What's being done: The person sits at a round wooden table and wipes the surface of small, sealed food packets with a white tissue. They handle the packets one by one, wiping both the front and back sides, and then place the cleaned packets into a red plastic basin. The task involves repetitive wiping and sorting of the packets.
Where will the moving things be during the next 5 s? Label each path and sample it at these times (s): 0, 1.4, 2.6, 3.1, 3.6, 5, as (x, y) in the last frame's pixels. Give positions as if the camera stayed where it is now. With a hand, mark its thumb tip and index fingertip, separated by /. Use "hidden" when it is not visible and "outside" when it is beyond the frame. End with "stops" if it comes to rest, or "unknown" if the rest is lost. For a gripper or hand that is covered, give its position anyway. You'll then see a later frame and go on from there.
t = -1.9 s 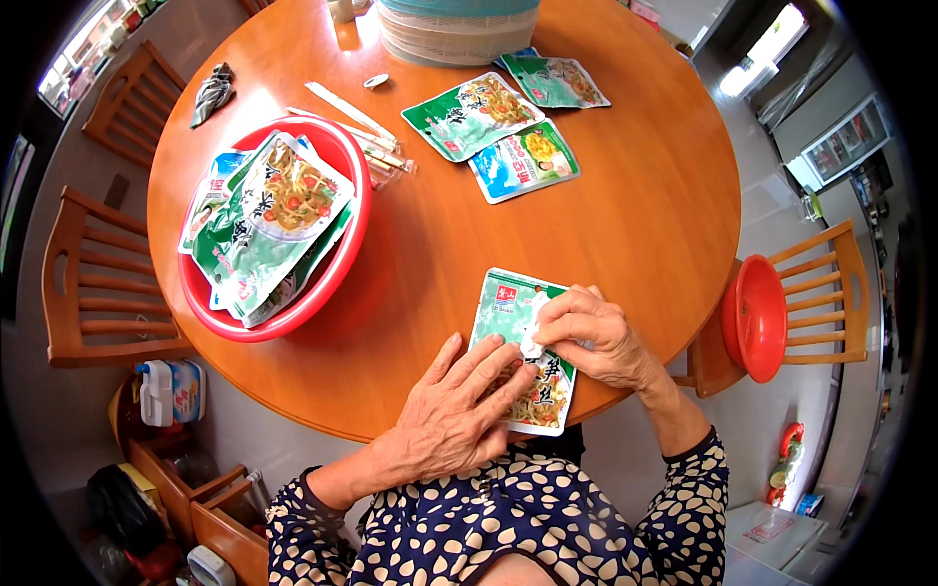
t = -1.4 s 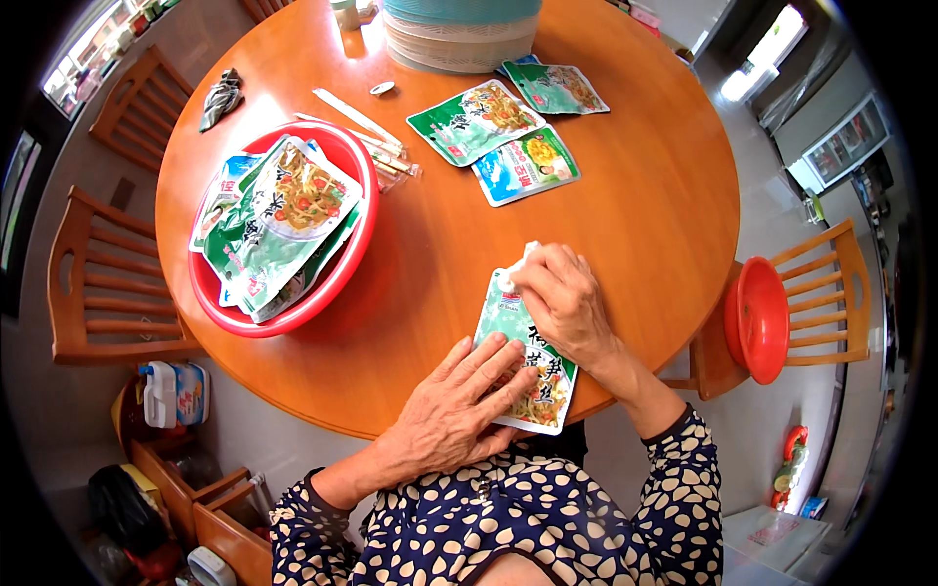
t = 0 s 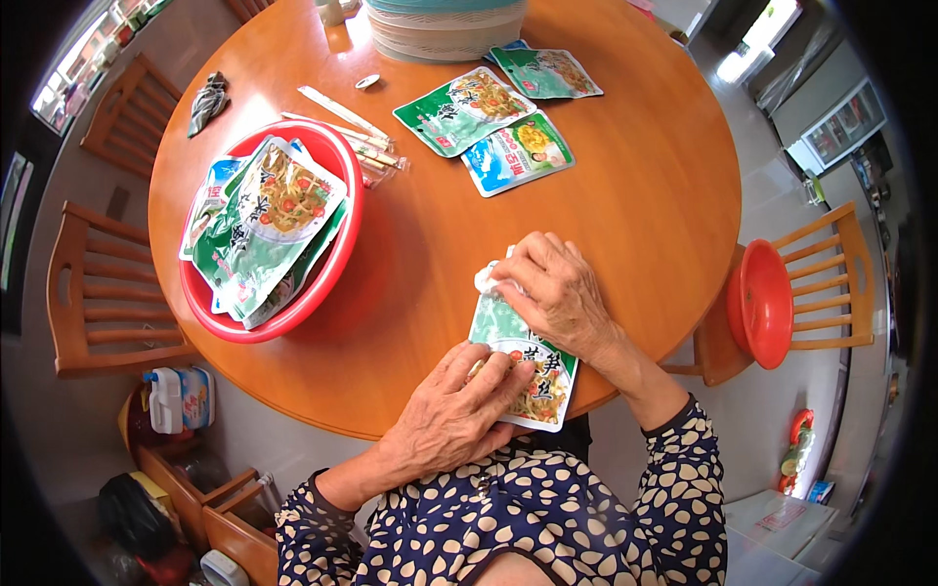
green food packet: (525, 349) (524, 345) (535, 338) (518, 324) (531, 315) (528, 329)
crumpled white tissue: (490, 278) (510, 376) (601, 268) (504, 327) (564, 258) (522, 256)
left hand: (506, 425)/(527, 367) (503, 419)/(498, 388) (497, 402)/(514, 375) (472, 328)/(452, 292) (481, 339)/(450, 282) (511, 365)/(541, 332)
right hand: (505, 285)/(505, 274) (523, 386)/(520, 375) (611, 280)/(612, 266) (519, 336)/(520, 317) (573, 278)/(572, 262) (527, 292)/(514, 280)

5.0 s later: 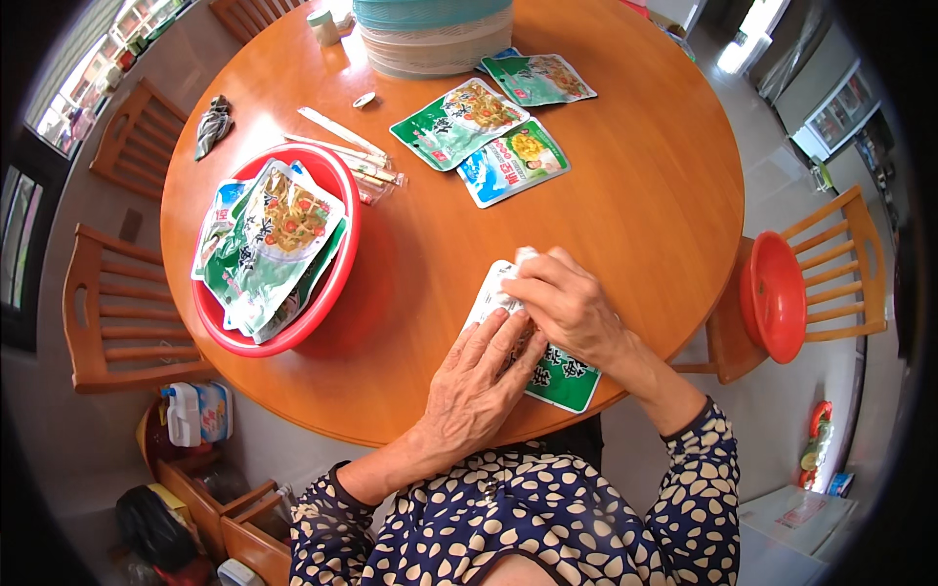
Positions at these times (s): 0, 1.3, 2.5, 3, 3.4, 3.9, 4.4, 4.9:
green food packet: (531, 337) (537, 335) (547, 324) (549, 323) stops
crumpled white tissue: (520, 265) (544, 321) (552, 376) (572, 280) (541, 326) (513, 276) (543, 386) (519, 373)
left hand: (515, 372)/(543, 339) (517, 364)/(534, 315) (526, 385)/(534, 304) (524, 385)/(537, 307) (527, 392)/(530, 342) (528, 390)/(523, 333) (519, 405)/(515, 304) (512, 416)/(523, 317)
right hand: (528, 300)/(514, 289) (563, 331)/(560, 314) (564, 392)/(560, 376) (583, 296)/(578, 282) (558, 333)/(549, 320) (536, 286)/(523, 275) (561, 396)/(548, 391) (533, 390)/(522, 379)

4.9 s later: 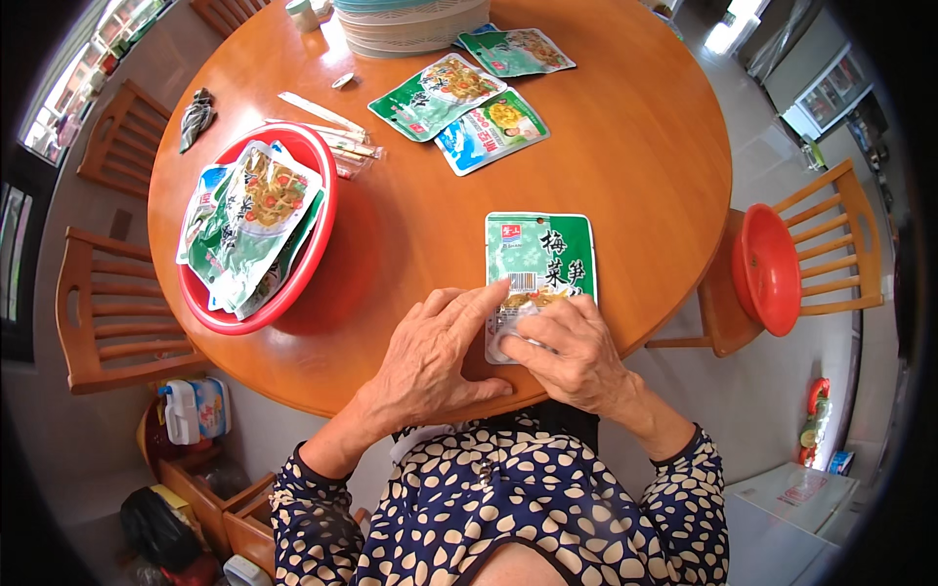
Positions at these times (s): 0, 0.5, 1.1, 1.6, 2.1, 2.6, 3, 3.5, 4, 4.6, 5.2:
green food packet: (541, 289) (532, 306) (522, 322) (522, 333) (516, 326) (517, 318) (467, 299) (222, 212) (232, 213) (208, 214) (208, 214)
blue, white and green food packet: (491, 132) (491, 132) (491, 132) (491, 132) (491, 132) (491, 132) (491, 132) (491, 132) (491, 132) (490, 129) (519, 268)
crumpled white tissue: (506, 341) (537, 328) (538, 267) (468, 294) (530, 320) (563, 325) (565, 293) (552, 282) (548, 284) (551, 280) (528, 299)
left hand: (501, 387)/(507, 282) (515, 425)/(530, 339) (526, 411)/(534, 360) (516, 415)/(537, 369) (495, 400)/(523, 366) (509, 395)/(532, 360) (397, 296)/(403, 270) (183, 166)/(181, 155) (206, 186)/(191, 169) (492, 205)/(473, 147) (513, 394)/(506, 316)
right hand: (522, 359)/(509, 347) (556, 337)/(540, 325) (557, 282)/(543, 268) (488, 293)/(478, 285) (549, 322)/(539, 311) (580, 331)/(574, 325) (580, 300)/(574, 289) (565, 290)/(558, 280) (561, 291)/(553, 281) (564, 285)/(558, 274) (541, 299)/(538, 280)

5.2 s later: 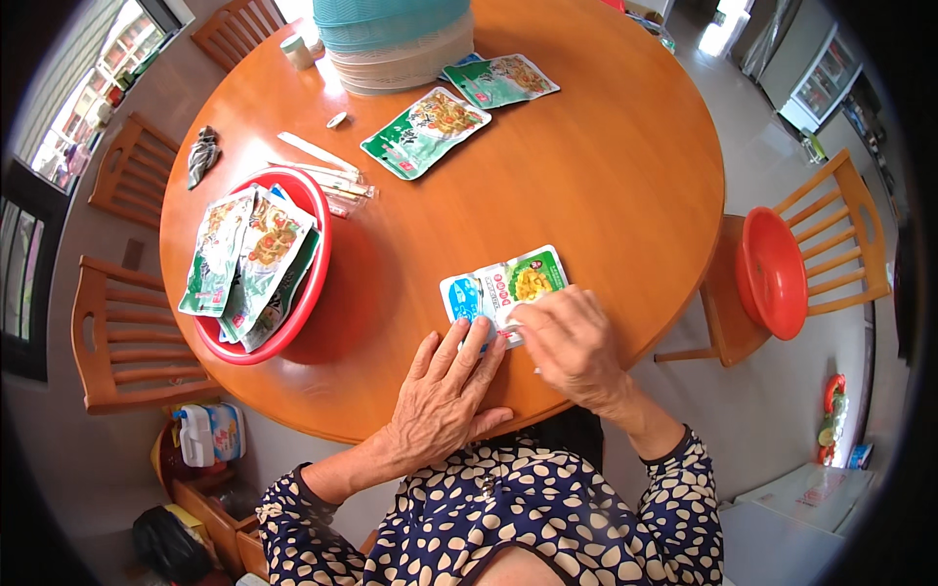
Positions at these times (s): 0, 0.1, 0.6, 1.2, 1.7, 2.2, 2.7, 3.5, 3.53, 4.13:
blue, white and green food packet: (507, 296) (509, 301) (507, 306) (507, 307) (510, 312) (499, 345) (507, 349) stops
crumpled white tissue: (516, 325) (506, 320) (546, 242) (488, 287) (497, 279) (527, 346) (489, 283) (456, 319) stops
left hand: (508, 415)/(498, 341) (509, 420)/(499, 346) (509, 418)/(502, 344) (512, 421)/(503, 349) (515, 419)/(501, 348) (516, 416)/(523, 365) (522, 428)/(528, 372) (529, 419)/(521, 374) (527, 418)/(519, 374) (525, 423)/(526, 384)
right hand: (530, 325)/(524, 307) (516, 330)/(511, 311) (546, 263)/(544, 249) (502, 307)/(497, 287) (515, 299)/(505, 275) (544, 360)/(535, 340) (509, 300)/(493, 288) (483, 331)/(460, 321) (486, 335)/(463, 326) (477, 332)/(462, 323)

